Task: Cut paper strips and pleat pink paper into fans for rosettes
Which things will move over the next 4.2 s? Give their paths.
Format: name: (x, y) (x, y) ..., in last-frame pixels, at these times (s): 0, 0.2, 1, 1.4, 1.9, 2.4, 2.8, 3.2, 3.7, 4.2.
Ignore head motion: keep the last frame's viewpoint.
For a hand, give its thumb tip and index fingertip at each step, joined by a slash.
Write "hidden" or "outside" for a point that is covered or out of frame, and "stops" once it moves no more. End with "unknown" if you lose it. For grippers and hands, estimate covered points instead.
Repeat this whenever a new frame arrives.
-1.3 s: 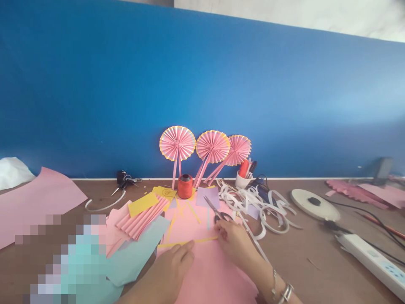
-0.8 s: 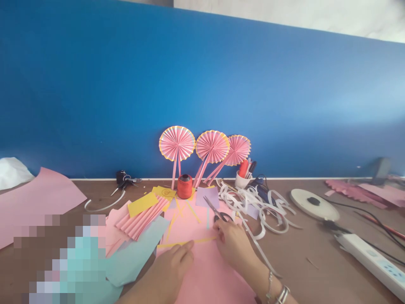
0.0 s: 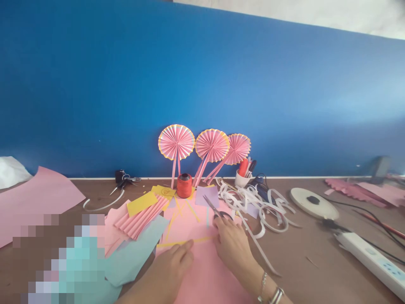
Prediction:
pink paper sheet with yellow edge: (200, 274) (200, 274) (199, 270) (186, 273) (174, 271) (173, 273) (172, 274) (171, 275) (171, 278) (185, 278)
short yellow paper strip: (171, 223) (171, 223) (171, 223) (171, 223) hidden hidden hidden (168, 221) (184, 216) (203, 235)
left hand: (173, 273)/(193, 260) (173, 275)/(191, 262) (172, 268)/(186, 264) (176, 259)/(184, 261) (180, 261)/(185, 261) (193, 266)/(194, 263) (192, 266)/(193, 263) (191, 266)/(192, 265) (188, 270)/(189, 270) (180, 273)/(198, 261)
right hand: (225, 238)/(215, 230) (232, 234)/(222, 227) (225, 221)/(222, 227) (202, 226)/(201, 228) (177, 222)/(174, 224) (174, 223)/(171, 223) (176, 225)/(171, 224) (178, 228)/(173, 231) (195, 218)/(187, 220) (214, 230)/(204, 228)

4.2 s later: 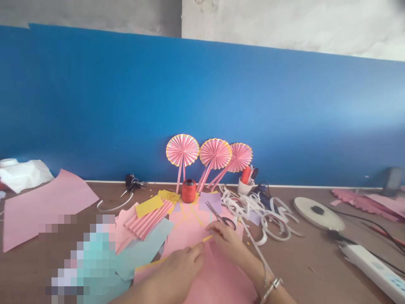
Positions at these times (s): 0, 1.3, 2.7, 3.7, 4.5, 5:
short yellow paper strip: (206, 239) (208, 241) (206, 238) (208, 250) (206, 250) (203, 225)
left hand: (184, 275)/(201, 265) (186, 272)/(207, 258) (195, 238)/(197, 247) (192, 254)/(197, 257) (192, 255)/(197, 258) (195, 250)/(197, 254)
right hand: (216, 236)/(207, 233) (219, 239)/(207, 232) (218, 234)/(210, 237) (220, 255)/(216, 257) (219, 252)/(213, 258) (210, 225)/(205, 230)

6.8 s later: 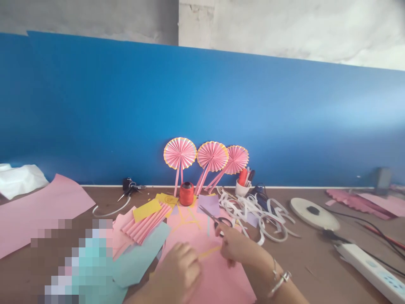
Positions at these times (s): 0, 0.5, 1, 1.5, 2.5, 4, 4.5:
pink paper sheet with yellow edge: (197, 282) (190, 280) (185, 276) stops
light blue paper strip: (208, 226) (208, 226) (189, 226) (191, 231) (172, 250) stops
left hand: (201, 275)/(197, 281) (203, 286)/(209, 277) (190, 238)/(197, 234) (188, 235)/(191, 240) (158, 251)/(159, 259) (154, 258)/(157, 262) (154, 258)/(156, 261)
right hand: (228, 257)/(216, 239) (213, 235)/(211, 236) (205, 229)/(202, 232) (199, 235)/(189, 222) (192, 251)/(181, 248) (192, 253)/(183, 241) (193, 253)/(183, 241)

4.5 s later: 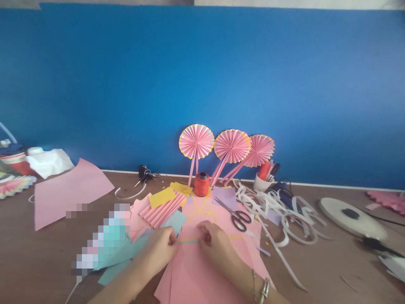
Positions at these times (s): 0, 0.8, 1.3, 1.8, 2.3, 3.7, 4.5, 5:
light blue paper sheet: (146, 242) (146, 242) (166, 228) (171, 215) (173, 220) (150, 230) (156, 241) (156, 241)
left hand: (170, 244)/(172, 248) (165, 226)/(168, 225) (158, 247)/(171, 241) (156, 230)/(170, 219) (162, 227)/(174, 217) (161, 233)/(176, 216) (200, 214)/(205, 218) (195, 214)/(193, 224)
right hand: (208, 244)/(197, 231) (219, 236)/(208, 222) (237, 211)/(229, 206) (240, 216)/(238, 214) (238, 216)/(235, 216) (222, 212)/(220, 214) (220, 222)/(218, 219) (213, 206)/(208, 211)

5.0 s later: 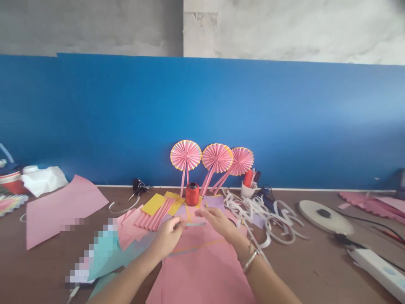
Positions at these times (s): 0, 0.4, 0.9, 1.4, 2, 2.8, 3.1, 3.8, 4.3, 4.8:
pink paper sheet with yellow edge: (196, 276) (202, 278) (201, 283) stops
light blue paper strip: (196, 225) (202, 223) (206, 250) (207, 251) (206, 251) (206, 252) (206, 252) (212, 252) (213, 253) (215, 254)
left hand: (185, 221)/(183, 231) (194, 252)/(200, 250) (193, 286)/(203, 278) (187, 281)/(205, 280) (187, 281)/(205, 280) (186, 282)/(206, 279) (187, 282)/(206, 279) (187, 288)/(202, 278) (181, 289)/(202, 276) (183, 289)/(203, 276)
right hand: (202, 213)/(198, 219) (213, 224)/(213, 229) (218, 248)/(218, 253) (219, 249)/(220, 255) (218, 249)/(220, 256) (220, 250)/(221, 255) (220, 250)/(220, 255) (230, 249)/(230, 254) (240, 246)/(241, 252) (236, 253)/(234, 257)

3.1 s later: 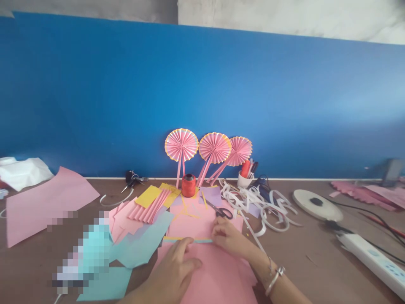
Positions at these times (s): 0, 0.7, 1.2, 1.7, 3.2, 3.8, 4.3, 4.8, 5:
light blue paper strip: (202, 241) (208, 242) (209, 242) (211, 243) (205, 243) (204, 243) (205, 243) stops
left hand: (183, 271)/(202, 268) (184, 277)/(198, 266) (178, 278)/(198, 264) (179, 277)/(199, 264) (202, 287)/(210, 268) (205, 289)/(212, 268) (205, 288)/(212, 268) (208, 290)/(214, 266) (206, 290)/(215, 264)
right hand: (216, 240)/(216, 244) (225, 238)/(226, 243) (235, 235)/(236, 240) (232, 241)/(229, 246) (225, 245)/(218, 242) (223, 244)/(217, 243) (226, 247)/(220, 246) (227, 245)/(221, 246) (227, 246)/(217, 242)

